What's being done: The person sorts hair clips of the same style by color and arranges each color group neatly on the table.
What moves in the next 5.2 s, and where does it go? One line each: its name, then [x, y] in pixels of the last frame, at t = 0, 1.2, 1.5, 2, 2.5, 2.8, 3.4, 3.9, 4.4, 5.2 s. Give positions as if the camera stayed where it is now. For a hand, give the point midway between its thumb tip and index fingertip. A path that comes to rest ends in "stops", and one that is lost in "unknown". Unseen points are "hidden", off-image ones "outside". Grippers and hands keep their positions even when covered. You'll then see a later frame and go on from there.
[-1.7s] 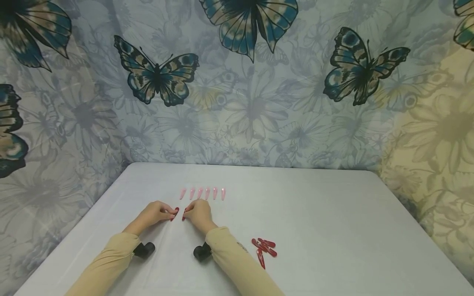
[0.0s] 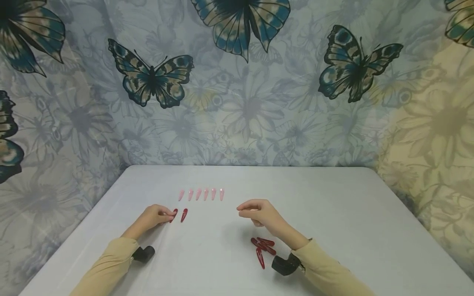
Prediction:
red snap hair clip: [267, 242] [265, 240] [265, 237] [266, 233] [272, 235] [269, 235] [269, 232] [268, 230] [256, 226] [221, 221]
right hand: [244, 213] [275, 243] [275, 239] [274, 229] [277, 227] [278, 229] [275, 229] [274, 225] [261, 221] [227, 217]

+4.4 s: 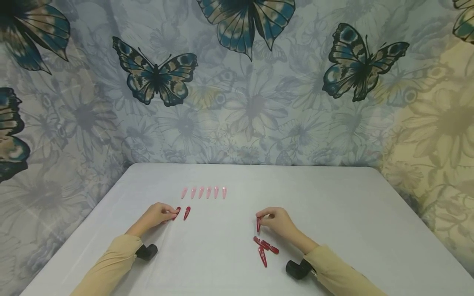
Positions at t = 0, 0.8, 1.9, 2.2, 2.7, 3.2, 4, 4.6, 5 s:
red snap hair clip: [258, 224] [224, 220] [198, 213] stops
right hand: [264, 220] [230, 215] [205, 210] [202, 211] [202, 211] [201, 211] [202, 209] [202, 204] [205, 198]

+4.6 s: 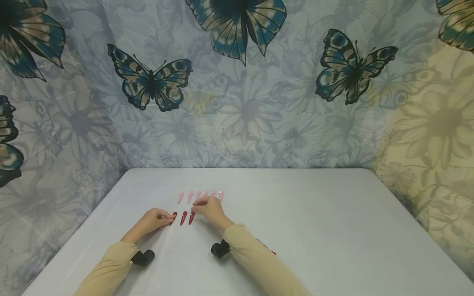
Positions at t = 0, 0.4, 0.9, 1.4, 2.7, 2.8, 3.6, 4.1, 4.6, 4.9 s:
red snap hair clip: [256, 245] [256, 245] [256, 245] [256, 245] [256, 245] [257, 246] [255, 245] [254, 242] [248, 232] [239, 228]
right hand: [198, 208] [201, 201] [213, 204] [233, 210] [258, 240] [258, 240] [260, 242] [260, 236] [255, 226] [247, 221]

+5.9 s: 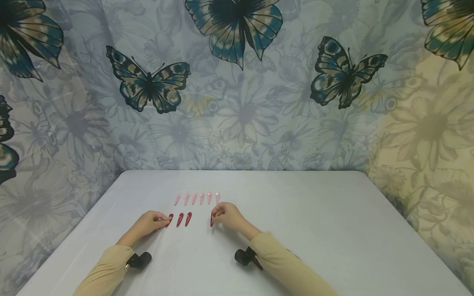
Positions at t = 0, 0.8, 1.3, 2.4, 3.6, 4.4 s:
red snap hair clip: [212, 220] [199, 218] stops
right hand: [219, 218] [207, 217] [206, 216] [204, 216] [237, 219] [255, 252]

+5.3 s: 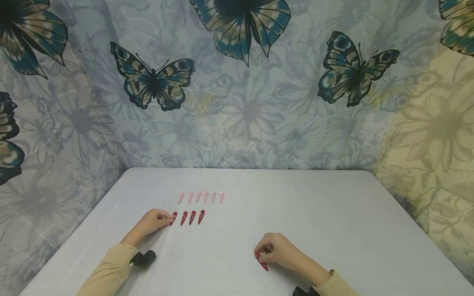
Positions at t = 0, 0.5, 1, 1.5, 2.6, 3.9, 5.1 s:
red snap hair clip: [261, 261] [260, 256] [256, 247] [249, 233] [222, 213] [211, 215] [210, 216]
right hand: [263, 258] [263, 252] [262, 246] [255, 231] [229, 211] [219, 214] [217, 216]

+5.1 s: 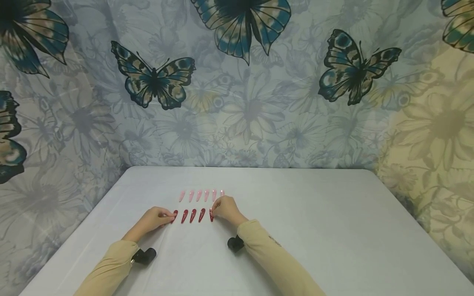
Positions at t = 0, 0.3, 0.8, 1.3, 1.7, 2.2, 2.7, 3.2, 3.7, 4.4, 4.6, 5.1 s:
red snap hair clip: [270, 253] [270, 253] [270, 253] [270, 253] [270, 253] [269, 253] [267, 251] [270, 244] [265, 236] [251, 224] [243, 220] [225, 214]
right hand: [218, 214] [219, 212] [231, 214] [255, 230] [273, 250] [272, 253] [274, 252] [273, 245] [270, 237] [256, 227] [249, 222] [230, 215]

